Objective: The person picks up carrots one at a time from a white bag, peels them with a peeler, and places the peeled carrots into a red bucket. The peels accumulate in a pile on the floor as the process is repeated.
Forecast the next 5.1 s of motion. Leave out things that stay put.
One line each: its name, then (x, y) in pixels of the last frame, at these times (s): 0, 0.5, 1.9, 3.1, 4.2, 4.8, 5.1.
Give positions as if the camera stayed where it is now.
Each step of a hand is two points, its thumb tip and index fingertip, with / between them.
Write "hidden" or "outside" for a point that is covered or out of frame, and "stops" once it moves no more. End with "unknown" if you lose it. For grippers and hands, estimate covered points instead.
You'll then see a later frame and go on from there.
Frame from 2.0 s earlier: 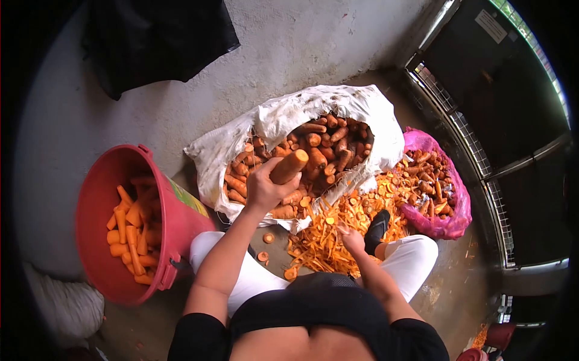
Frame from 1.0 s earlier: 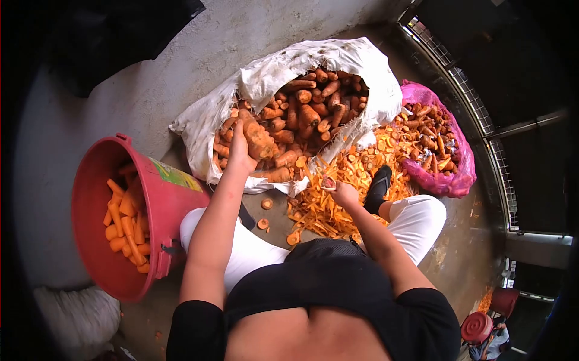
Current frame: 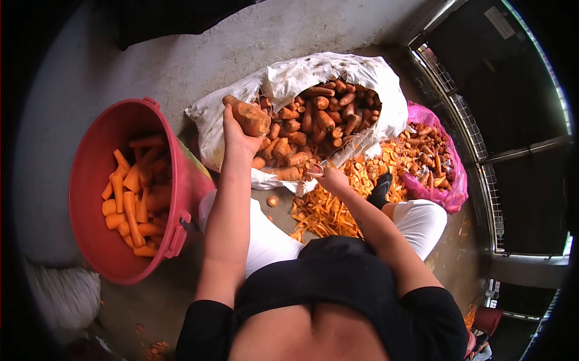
large carrot: (248, 116) (255, 115) (336, 151) (349, 171) (339, 170) (348, 169) (347, 160)
Y-shaped vegetable peeler: (315, 171) (334, 170) (352, 152) (367, 149) (357, 163) (366, 146) (371, 137)
left hand: (225, 105)/(247, 104) (237, 99)/(255, 102) (333, 139)/(343, 143) (352, 154)/(357, 166) (340, 152)/(348, 159) (348, 155)/(355, 168) (346, 145)/(353, 157)
right hand: (314, 176)/(324, 178) (331, 172)/(345, 174) (359, 136)/(364, 147) (375, 135)/(376, 145) (362, 150)/(365, 157) (374, 134)/(373, 144) (381, 129)/(381, 142)

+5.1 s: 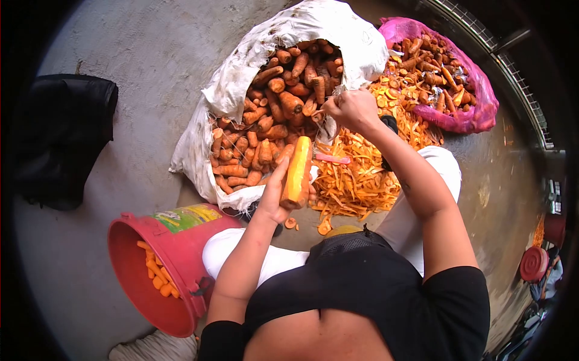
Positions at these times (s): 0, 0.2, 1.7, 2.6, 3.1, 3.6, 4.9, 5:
large carrot: (298, 172) (295, 167) (299, 174) (295, 166) (300, 176) (283, 159) (294, 173) (295, 171)
Y-shaped vegetable peeler: (323, 117) (310, 161) (327, 101) (300, 170) (309, 135) (309, 112) (303, 129) (308, 116)
left hand: (286, 157)/(306, 162) (282, 150)/(300, 150) (285, 163)/(309, 167) (287, 153)/(303, 157) (291, 160)/(308, 160) (270, 148)/(290, 148) (284, 158)/(304, 157) (284, 161)/(304, 160)
right hand: (330, 100)/(342, 114) (302, 134)/(313, 140) (332, 85)/(337, 98) (297, 145)/(314, 152) (310, 113)/(319, 124) (314, 95)/(323, 107) (301, 105)/(313, 115) (309, 95)/(317, 107)

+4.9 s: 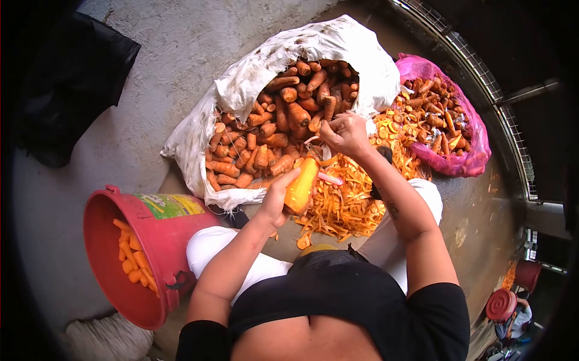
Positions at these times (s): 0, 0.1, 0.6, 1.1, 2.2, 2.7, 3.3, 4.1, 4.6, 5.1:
large carrot: (301, 185) (302, 183) (289, 169) (297, 172) (295, 171) (301, 170) (297, 170) (305, 174) (300, 179) (300, 168)
Y-shaped vegetable peeler: (318, 144) (323, 133) (305, 172) (302, 184) (302, 180) (306, 180) (327, 138) (309, 183) (339, 126) (308, 177)
left hand: (295, 169)/(313, 171) (295, 171)/(312, 174) (279, 154)/(295, 156) (289, 158)/(304, 160) (289, 157)/(301, 159) (292, 159)/(307, 161) (287, 158)/(305, 161) (296, 160)/(312, 165) (292, 169)/(311, 174) (293, 154)/(307, 160)
right hand: (322, 122)/(329, 134) (330, 114)/(332, 126) (305, 148)/(315, 158) (302, 159)/(315, 167) (303, 154)/(315, 164) (305, 156)/(316, 165) (336, 118)/(338, 134) (311, 156)/(324, 166) (349, 111)/(352, 128) (308, 151)/(316, 160)

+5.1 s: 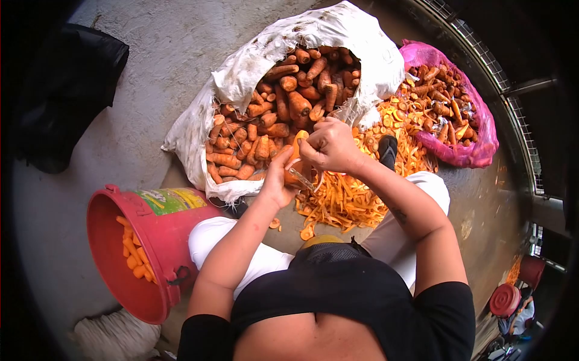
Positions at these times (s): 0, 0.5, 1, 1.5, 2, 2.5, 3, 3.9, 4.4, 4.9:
Y-shaped vegetable peeler: (305, 171) (302, 176) (338, 106) (301, 169) (304, 173) (315, 135) (301, 173) (301, 171) (305, 170) (317, 145)
left hand: (289, 146)/(305, 152) (289, 150)/(308, 156) (287, 158)/(305, 163) (283, 150)/(298, 153) (289, 153)/(302, 156) (282, 153)/(300, 155) (285, 149)/(300, 151) (287, 148)/(303, 152) (292, 149)/(307, 151) (286, 150)/(304, 152)
right hand: (304, 143)/(313, 152) (303, 147)/(320, 159) (349, 89)/(354, 111) (302, 144)/(315, 152) (303, 143)/(316, 154) (322, 114)/(328, 127) (302, 144)/(317, 155) (301, 144)/(314, 153) (304, 142)/(316, 152) (319, 119)/(322, 133)

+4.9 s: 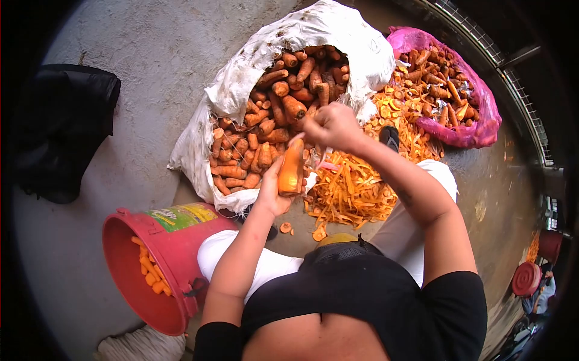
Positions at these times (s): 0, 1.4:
Y-shaped vegetable peeler: (308, 147) (297, 173)
right hand: (306, 121)/(312, 135) (294, 148)/(305, 154)

